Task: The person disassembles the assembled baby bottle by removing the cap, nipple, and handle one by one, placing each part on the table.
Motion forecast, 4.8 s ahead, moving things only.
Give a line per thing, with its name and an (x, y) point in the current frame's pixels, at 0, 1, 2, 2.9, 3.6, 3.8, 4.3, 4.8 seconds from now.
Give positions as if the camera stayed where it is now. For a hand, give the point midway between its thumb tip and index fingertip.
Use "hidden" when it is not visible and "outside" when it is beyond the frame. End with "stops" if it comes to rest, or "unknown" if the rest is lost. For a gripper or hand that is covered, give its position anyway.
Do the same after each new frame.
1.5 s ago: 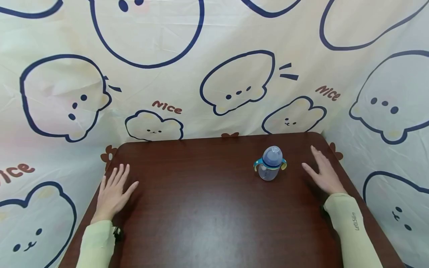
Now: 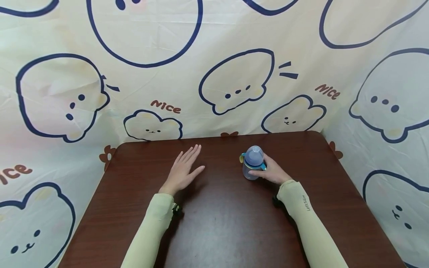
baby bottle with teal handles: (252, 168) (233, 171) (234, 171) (238, 168) stops
clear plastic bottle cap: (254, 154) (232, 157) (230, 160) (223, 160) (223, 166) (224, 166) (222, 165) (220, 162)
left hand: (198, 157) (228, 154) (231, 159) (222, 161) (221, 167) (221, 165) (224, 167) (221, 162)
right hand: (247, 161) (225, 163) (224, 166) (230, 167) stops

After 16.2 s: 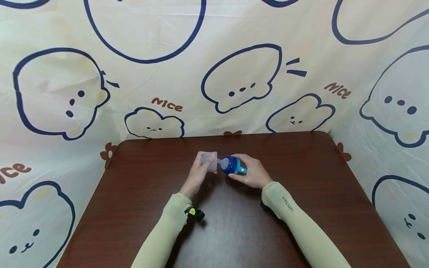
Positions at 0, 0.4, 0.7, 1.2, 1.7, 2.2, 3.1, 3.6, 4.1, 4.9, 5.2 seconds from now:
clear plastic bottle cap: (209, 161) (205, 160) (202, 160) (198, 158) (192, 158) (189, 157) (184, 158) (181, 156) (178, 154) (181, 153) (182, 151)
left hand: (209, 155) (205, 154) (203, 154) (197, 152) (191, 151) (186, 150) (181, 153) (179, 152) stops

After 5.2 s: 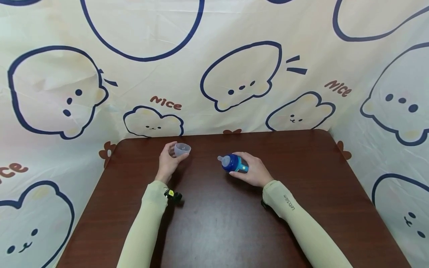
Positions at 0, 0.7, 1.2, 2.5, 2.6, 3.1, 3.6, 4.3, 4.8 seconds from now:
clear plastic bottle cap: (182, 150) (185, 148) (188, 145) stops
left hand: (178, 148) (181, 149) (184, 146) (185, 147) (185, 147) (184, 146) (202, 144) (228, 159) (228, 161)

